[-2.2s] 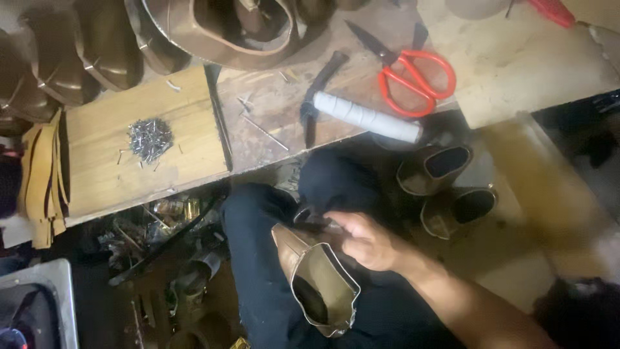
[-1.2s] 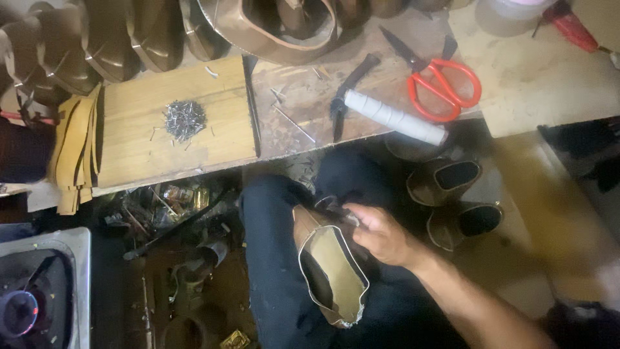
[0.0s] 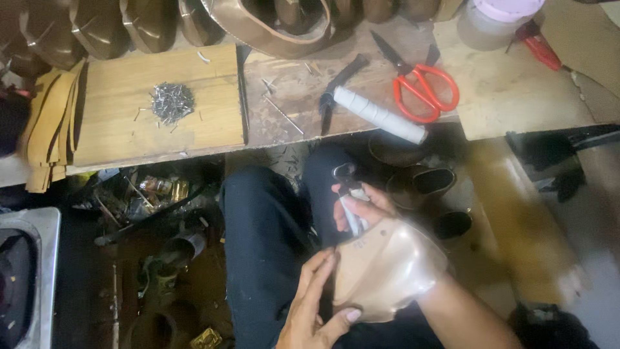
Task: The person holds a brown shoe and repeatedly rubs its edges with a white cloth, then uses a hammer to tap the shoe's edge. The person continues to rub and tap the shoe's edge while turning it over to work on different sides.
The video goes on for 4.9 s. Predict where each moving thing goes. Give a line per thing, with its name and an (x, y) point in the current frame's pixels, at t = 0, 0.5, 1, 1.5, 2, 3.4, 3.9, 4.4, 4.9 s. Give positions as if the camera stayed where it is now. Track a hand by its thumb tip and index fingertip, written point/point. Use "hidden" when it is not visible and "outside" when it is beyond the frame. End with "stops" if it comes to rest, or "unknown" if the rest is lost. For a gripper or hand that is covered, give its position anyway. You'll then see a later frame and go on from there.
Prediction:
brown leather shoe on a last: (387, 271) (388, 270) (300, 224) outside outside (326, 186) (318, 187) (320, 189) (325, 190)
hammer-head lasting pliers with white-wrapped handles: (352, 197) (353, 191) (351, 193) (323, 182) (317, 188) (347, 242) (334, 224) (337, 225) (348, 240)
left hand: (358, 314)/(341, 261) (354, 323)/(347, 269) (275, 297)/(283, 240) outside outside (304, 230)/(292, 186) (289, 230)/(292, 195) (295, 229)/(295, 192) (311, 213)/(305, 175)
right hand: (343, 199)/(330, 189) (341, 189)/(330, 177) (339, 183)/(330, 168) (311, 188)/(311, 183) (303, 195)/(304, 191) (347, 258)/(344, 262) (335, 244)/(332, 226) (348, 244)/(345, 227) (341, 247)/(341, 226)

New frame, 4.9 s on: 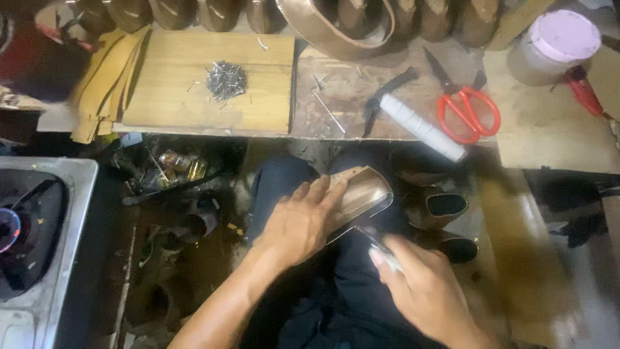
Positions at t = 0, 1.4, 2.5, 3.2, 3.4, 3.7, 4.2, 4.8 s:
brown leather shoe on a last: (353, 199) (342, 203) (344, 206) (338, 203) (337, 202) (337, 201) (335, 199) (330, 199)
hammer-head lasting pliers with white-wrapped handles: (380, 249) (329, 264) (352, 273) (348, 238) (378, 254) (372, 268) (316, 245) (354, 237)
left hand: (339, 218)/(339, 181) (301, 259)/(301, 223) (317, 241)/(315, 216) (301, 252)/(306, 204) (294, 247)/(301, 199) (291, 248)/(298, 197) (290, 248)/(295, 196) (299, 247)/(301, 202)
right hand: (374, 255)/(374, 235) (344, 287)/(331, 253) (365, 290)/(361, 275) (350, 255)/(359, 254) (360, 254)/(360, 238) (349, 263)/(350, 249) (321, 263)/(332, 255) (345, 245)/(356, 245)

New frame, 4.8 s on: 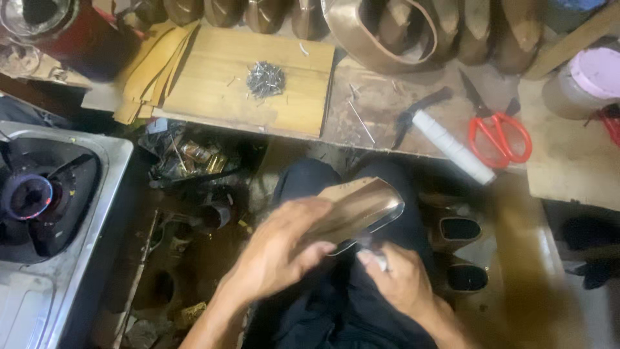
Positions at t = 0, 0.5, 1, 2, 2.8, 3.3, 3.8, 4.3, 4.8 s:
brown leather shoe on a last: (355, 211) (336, 216) (336, 216) (313, 217) (341, 214) (354, 221) (359, 216) (359, 212) (368, 214)
hammer-head lasting pliers with white-wrapped handles: (373, 252) (356, 249) (358, 255) (363, 269) (346, 261) (348, 264) (359, 265) (376, 244) (376, 256)
right hand: (363, 259)/(374, 261) (351, 257)/(362, 256) (385, 249)/(388, 241) (361, 278)/(354, 270) (354, 284)/(350, 253) (352, 285)/(356, 252) (356, 279)/(348, 253) (379, 258)/(373, 228) (374, 271)/(371, 256)

